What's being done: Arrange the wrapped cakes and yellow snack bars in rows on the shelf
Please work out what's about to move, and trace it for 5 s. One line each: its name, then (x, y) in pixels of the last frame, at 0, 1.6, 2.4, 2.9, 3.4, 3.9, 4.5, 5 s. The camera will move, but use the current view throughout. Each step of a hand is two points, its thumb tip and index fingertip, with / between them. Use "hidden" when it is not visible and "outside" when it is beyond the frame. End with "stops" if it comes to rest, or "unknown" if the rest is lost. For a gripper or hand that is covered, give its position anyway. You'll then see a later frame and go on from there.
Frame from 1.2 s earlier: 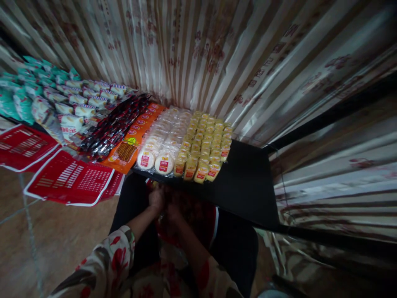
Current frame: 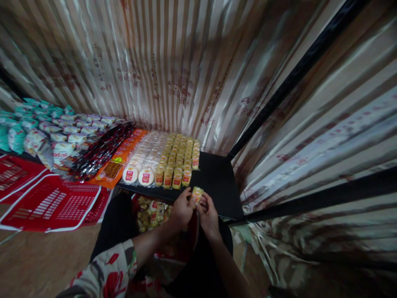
yellow wrapped cake with red label: (197, 195) (195, 166) stops
yellow wrapped cake with red label: hidden hidden hidden hidden (168, 213) (176, 220) (200, 198) (199, 175)
right hand: (197, 202)/(200, 193) (198, 172)/(197, 165) (167, 218)/(163, 212) (164, 219)/(162, 210) (170, 217)/(170, 212) (181, 219)/(181, 215) (200, 203)/(201, 197) (201, 178)/(201, 173)

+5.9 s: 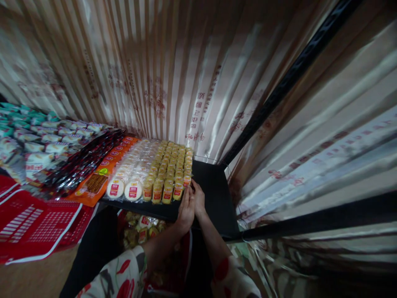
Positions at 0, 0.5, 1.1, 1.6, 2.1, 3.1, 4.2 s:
yellow wrapped cake with red label: hidden hidden hidden hidden hidden (172, 230) (187, 188)
left hand: (192, 197)/(189, 188) (191, 198)/(189, 189) (181, 240)/(183, 222) (145, 243)/(149, 236) (152, 238)/(156, 232) (168, 237)/(170, 232) (188, 212)/(189, 198)
right hand: (189, 187)/(189, 180) (190, 189)/(190, 181) (183, 219)/(179, 210) (161, 243)/(160, 231) (161, 240)/(157, 227) (178, 237)/(178, 227) (191, 194)/(191, 188)

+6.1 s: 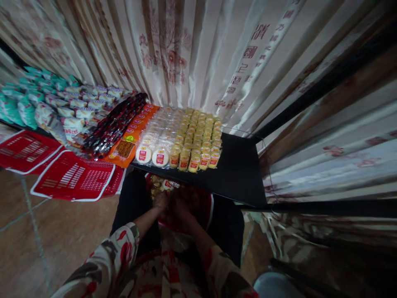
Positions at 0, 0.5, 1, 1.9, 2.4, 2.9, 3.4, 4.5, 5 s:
yellow wrapped cake with red label: hidden hidden hidden (209, 193) (221, 171) (216, 166) (215, 165) (216, 161) (217, 161)

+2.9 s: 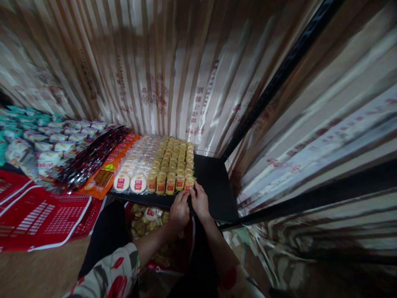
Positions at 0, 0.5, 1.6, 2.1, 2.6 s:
left hand: (185, 205)/(190, 193) (183, 203)/(189, 190) (188, 202)/(192, 191) (191, 200)/(193, 189) (190, 199)/(193, 188)
right hand: (192, 187)/(192, 180) (190, 188)/(191, 179) (200, 170)/(193, 166) (202, 167)/(193, 163) (202, 165)/(193, 161)

